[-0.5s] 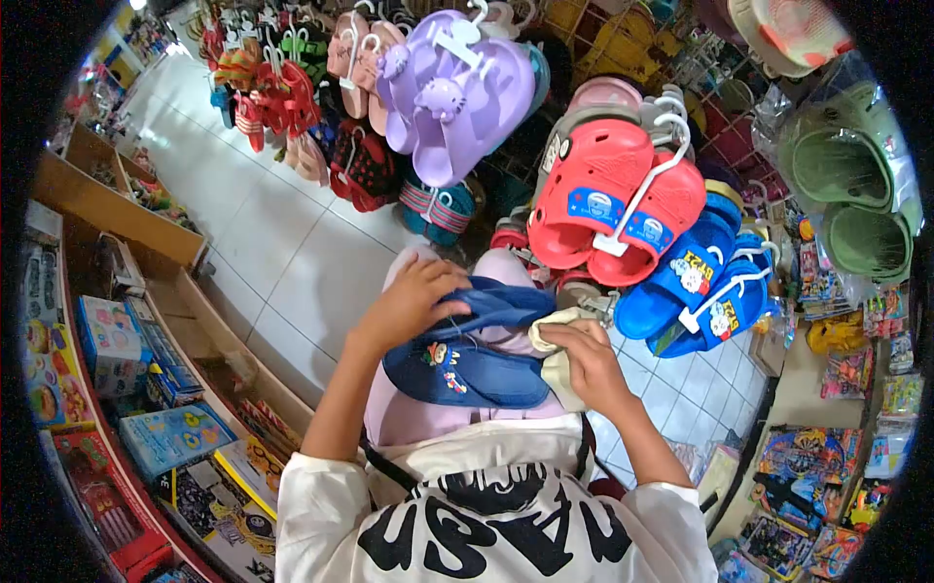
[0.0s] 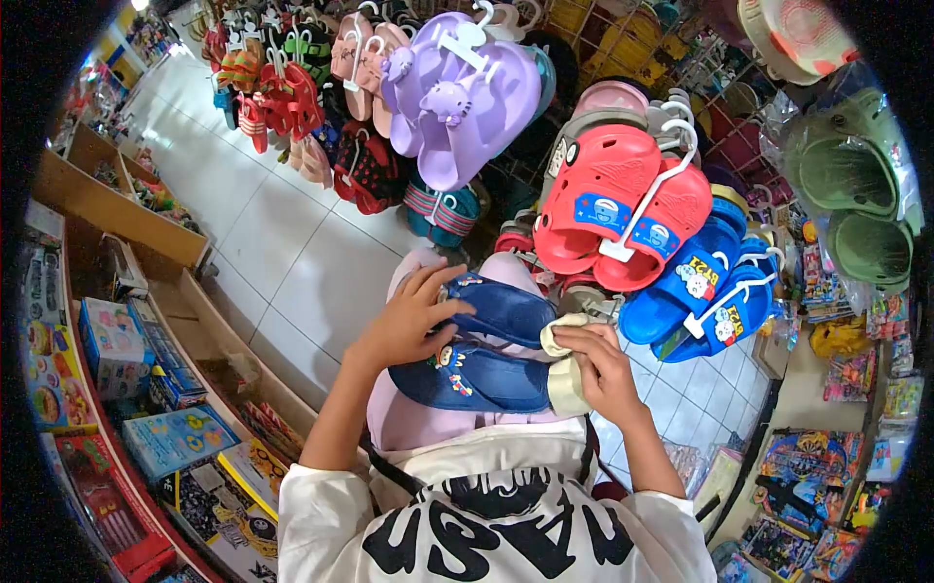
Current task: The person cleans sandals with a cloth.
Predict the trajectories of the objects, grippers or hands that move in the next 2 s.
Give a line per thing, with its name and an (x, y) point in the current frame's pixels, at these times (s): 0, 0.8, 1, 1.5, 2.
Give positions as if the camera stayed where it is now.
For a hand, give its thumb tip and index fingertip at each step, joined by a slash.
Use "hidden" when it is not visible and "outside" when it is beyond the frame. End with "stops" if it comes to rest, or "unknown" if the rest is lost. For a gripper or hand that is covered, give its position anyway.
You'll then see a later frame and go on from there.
pale yellow cloth: (565, 364) (580, 377) (585, 380) (593, 379) (597, 374)
left hand: (451, 328)/(470, 307) (459, 357)/(490, 335) (460, 373)/(487, 357) (453, 394)/(445, 360) (489, 358)/(473, 352)
right hand: (578, 356)/(561, 342) (594, 366)/(579, 351) (598, 368)/(585, 355) (606, 368)/(594, 356) (610, 362)/(600, 348)

